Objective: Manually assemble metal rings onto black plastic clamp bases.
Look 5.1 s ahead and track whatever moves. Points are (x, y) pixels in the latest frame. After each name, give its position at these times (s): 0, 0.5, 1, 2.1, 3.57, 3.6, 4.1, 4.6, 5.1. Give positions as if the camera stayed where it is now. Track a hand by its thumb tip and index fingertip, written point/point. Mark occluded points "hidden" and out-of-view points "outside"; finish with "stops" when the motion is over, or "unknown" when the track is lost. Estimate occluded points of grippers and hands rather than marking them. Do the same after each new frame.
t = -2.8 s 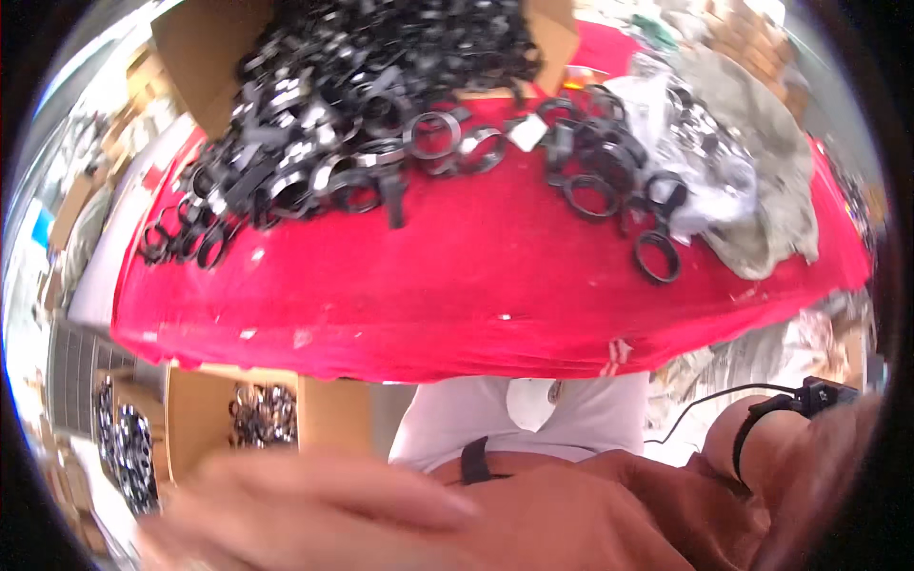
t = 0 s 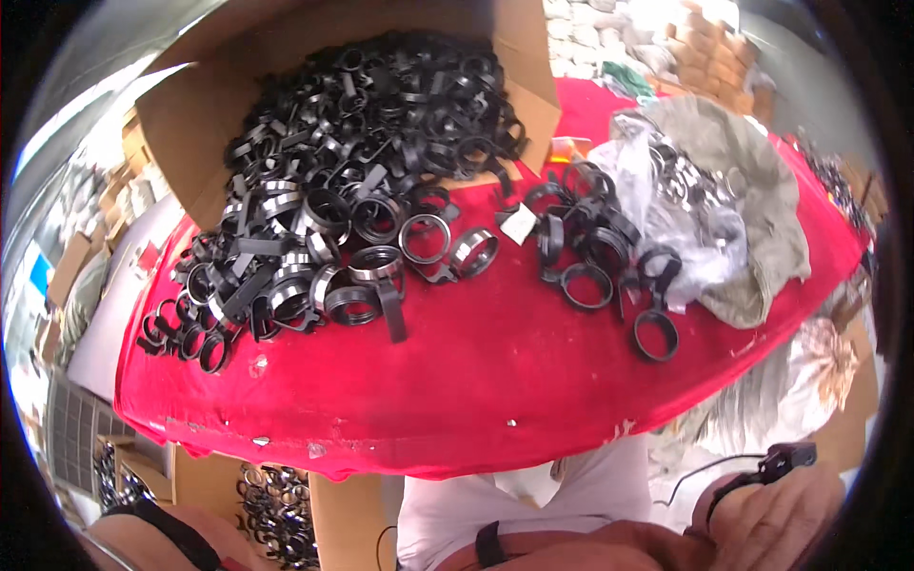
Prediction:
black plastic clamp base: (586, 285) (586, 285) (586, 285) (546, 316) (467, 253) (467, 254) (476, 254) (473, 257) (482, 269)
black plastic clamp base: (656, 335) (656, 335) (656, 335) (656, 335) (656, 335) (656, 335) (562, 298) (556, 325) (556, 325)
black plastic clamp base: (658, 267) (658, 267) (658, 267) (658, 267) (658, 267) (658, 267) (548, 255) (543, 272) (543, 272)

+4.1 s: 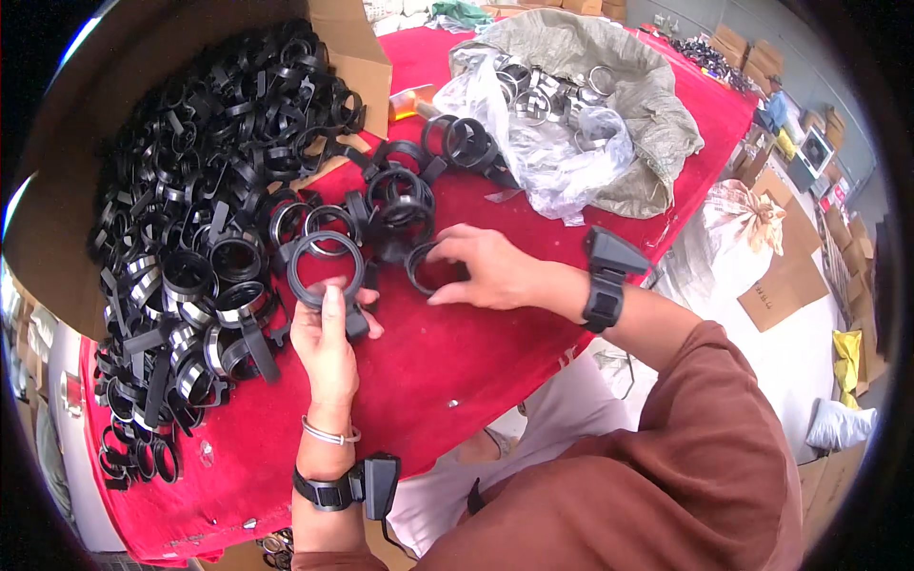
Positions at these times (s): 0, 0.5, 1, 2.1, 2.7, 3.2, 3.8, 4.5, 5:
black plastic clamp base: (326, 268) (325, 273) (338, 282) (349, 305) (367, 290) (356, 287) (314, 270) (306, 279) (309, 287)
black plastic clamp base: (436, 268) (443, 343) stops
black plastic clamp base: (401, 231) (404, 252) (404, 252) (404, 252) (404, 252) (404, 252) (404, 252) (404, 252) hidden
shiny metal ring: hidden hidden hidden hidden hidden hidden (382, 309) (352, 286) (352, 287)
shiny metal ring: hidden hidden hidden hidden hidden hidden (395, 306) (368, 282) (368, 284)
shiny metal ring: hidden hidden hidden hidden hidden hidden (396, 317) (487, 179) (489, 203)
left hand: (329, 288)/(345, 281) (319, 286)/(340, 289) (339, 302)/(352, 304) (367, 332)/(357, 323) (389, 321)/(376, 314) (396, 319)/(369, 294) (366, 289)/(349, 281) (358, 291)/(353, 280) (359, 293)/(352, 284)
right hand: (438, 302)/(438, 263) (437, 105)/(442, 87) (451, 121)/(456, 106) (524, 113)/(527, 102) (523, 94)/(518, 64) (468, 153)/(488, 152) (392, 307)/(388, 318) (504, 176)/(532, 171) (388, 323)/(387, 311)

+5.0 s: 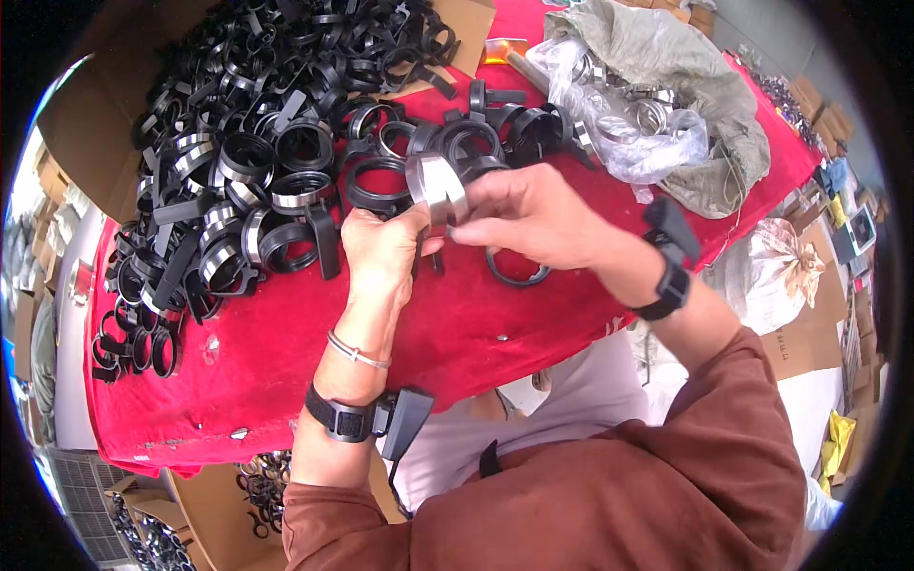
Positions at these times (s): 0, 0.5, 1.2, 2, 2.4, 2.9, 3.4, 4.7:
black plastic clamp base: (380, 184) (359, 156) (380, 156) (400, 157) (433, 163) (456, 173) (465, 182) hidden
black plastic clamp base: (518, 261) (518, 261) (518, 261) (518, 261) (518, 261) (518, 261) (518, 261) (548, 298)
shiny metal ring: (428, 191) (432, 179) (451, 197) (477, 209) (524, 194) (465, 173) (459, 183) hidden
shiny metal ring: (450, 188) (507, 166) (610, 195) stops
left hand: (431, 201)/(425, 193) (396, 186)/(395, 170) (383, 187)/(403, 176) (431, 218)/(426, 182) (377, 166)/(436, 158) (412, 177)/(423, 144) (442, 188)/(444, 155) (524, 327)/(525, 277)
right hand: (462, 231)/(461, 222) (522, 179)/(514, 185) (481, 178)/(476, 175) (494, 253)/(492, 174) (527, 237)/(541, 150) (482, 210)/(462, 124) (465, 219)/(463, 142) (596, 304)/(580, 287)

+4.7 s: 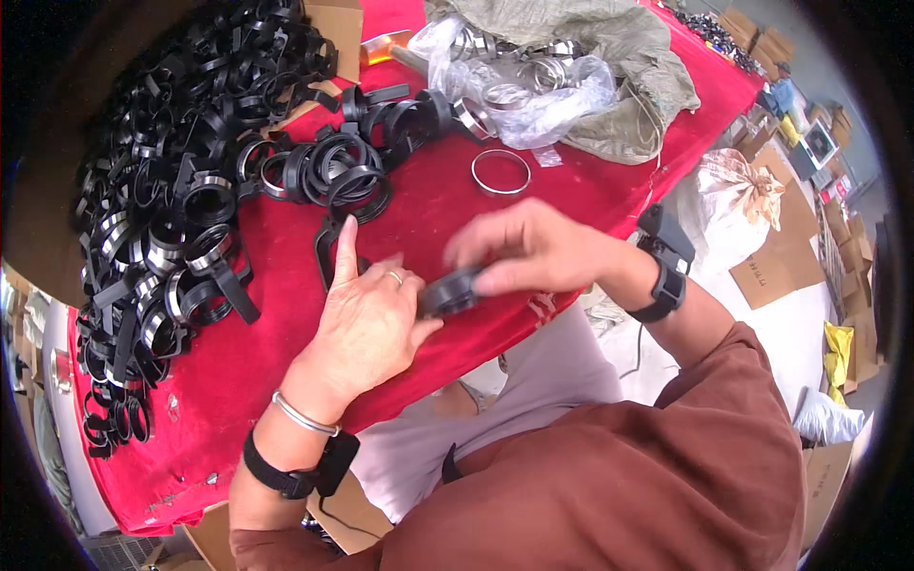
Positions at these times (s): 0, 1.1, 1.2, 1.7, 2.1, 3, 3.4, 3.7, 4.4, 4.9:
black plastic clamp base: (450, 293) (380, 166) (368, 164) (364, 162) (390, 171) (398, 190) (372, 191) (382, 192) (413, 206) (189, 139)
shiny metal ring: (500, 171) (446, 170) (438, 182) (436, 209) (441, 161) (407, 189) (426, 169) (395, 188) (414, 206) (188, 139)
left hand: (426, 330)/(413, 280) (423, 228)/(414, 203) (416, 227)/(406, 203) (400, 230)/(401, 205) (377, 199)/(397, 181) (373, 198)/(405, 196) (322, 180)/(344, 154) (330, 182)/(354, 152) (390, 202)/(409, 202) (159, 119)/(154, 145)
right hand: (483, 293)/(466, 278) (432, 218)/(459, 143) (434, 210)/(453, 154) (467, 238)/(429, 169) (448, 201)/(445, 118) (413, 222)/(405, 141) (425, 215)/(418, 127) (401, 231)/(395, 136) (448, 147)/(426, 164) (363, 198)/(381, 165)

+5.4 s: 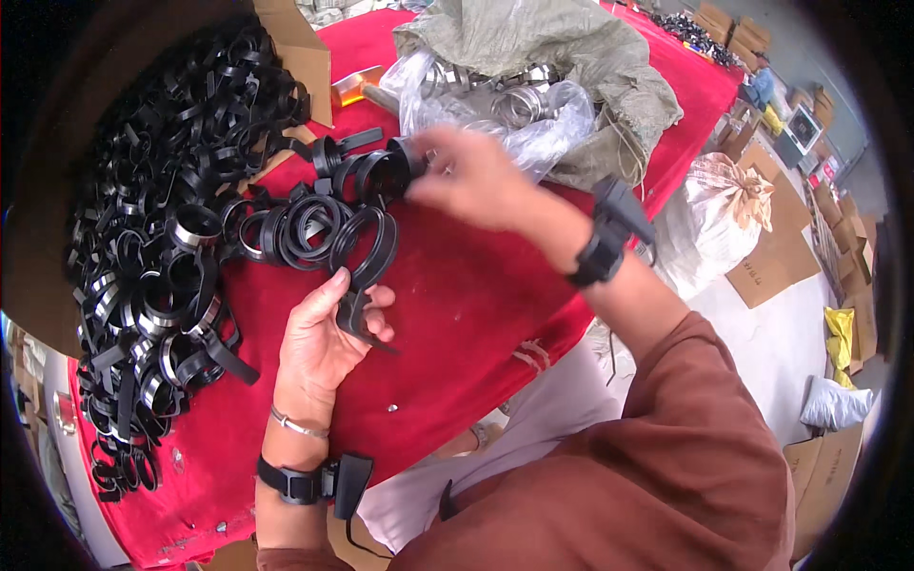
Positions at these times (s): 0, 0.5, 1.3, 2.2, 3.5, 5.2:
black plastic clamp base: (363, 250) (298, 238) (307, 249) (356, 250) (197, 229) (197, 229)
black plastic clamp base: (313, 230) (313, 230) (313, 230) (313, 230) (374, 296) (343, 273)
shiny metal ring: (439, 164) (439, 164) (439, 164) (439, 164) (439, 164) (421, 264)
shiny metal ring: hidden (464, 134) (387, 270) (369, 246) (195, 233) (195, 233)
left hand: (329, 270)/(373, 276) (314, 284)/(306, 252) (346, 274)/(348, 262) (342, 269)/(334, 222) (352, 283)/(328, 230) (355, 278)/(358, 256)
right hand: (419, 195)/(414, 151) (465, 165)/(461, 100) (402, 304)/(378, 218) (380, 278)/(365, 206) (431, 291)/(402, 281) (458, 253)/(437, 236)

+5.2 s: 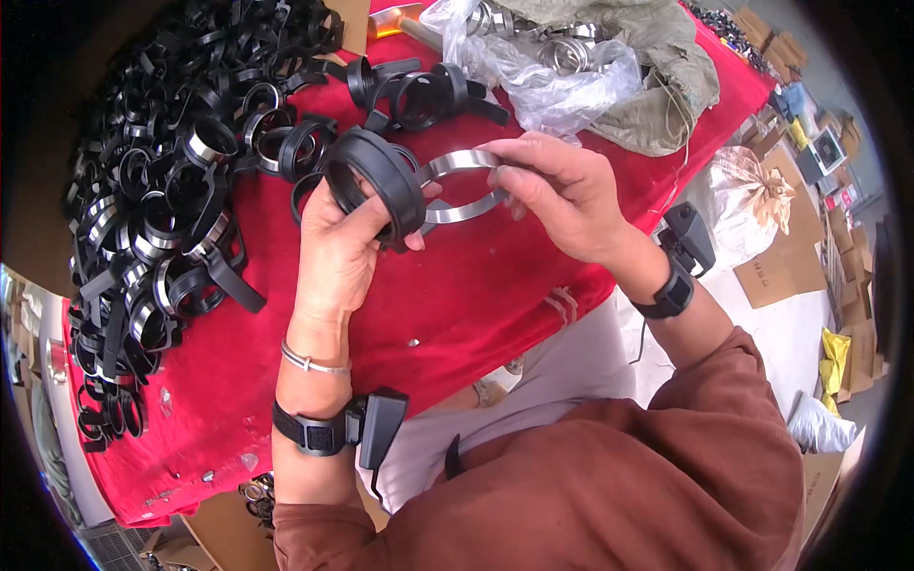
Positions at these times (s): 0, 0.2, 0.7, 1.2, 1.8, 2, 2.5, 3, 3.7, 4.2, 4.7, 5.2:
black plastic clamp base: (374, 186) (375, 185) (393, 152) (421, 153) (422, 155) (447, 173) (223, 87) hidden hidden hidden hidden hidden
black plastic clamp base: hidden hidden hidden hidden hidden (374, 174) (366, 180) (420, 170) (358, 132) (345, 126) (369, 143) (352, 117)
shiny metal ring: (460, 186) (452, 184) (505, 163) (440, 151) (420, 156) (451, 172) (219, 87) hidden hidden hidden hidden hidden
shiny metal ring: hidden hidden hidden hidden hidden hidden hidden hidden (474, 94) (429, 154) (413, 199) (413, 199)
shiny metal ring: hidden hidden hidden hidden hidden hidden hidden hidden (488, 97) (450, 148) (479, 144) (479, 144)
left hand: (388, 190)/(394, 167) (391, 187)/(395, 176) (355, 162)/(404, 152) (360, 152)/(403, 131) (392, 163)/(404, 134) (424, 171)/(428, 143) (183, 87)/(186, 89) (383, 184)/(363, 170) (392, 162)/(389, 156) (386, 160)/(380, 151) (385, 191)/(347, 171) (389, 161)/(360, 148)
right hand: (507, 174)/(484, 155) (496, 201)/(486, 130) (506, 203)/(509, 115) (458, 199)/(449, 92) (443, 204)/(429, 107) (452, 108)/(447, 95) (385, 178)/(394, 152) (475, 201)/(445, 190) (486, 92)/(492, 100) (438, 143)/(439, 160) (535, 54)/(525, 27) (513, 65)/(514, 78)

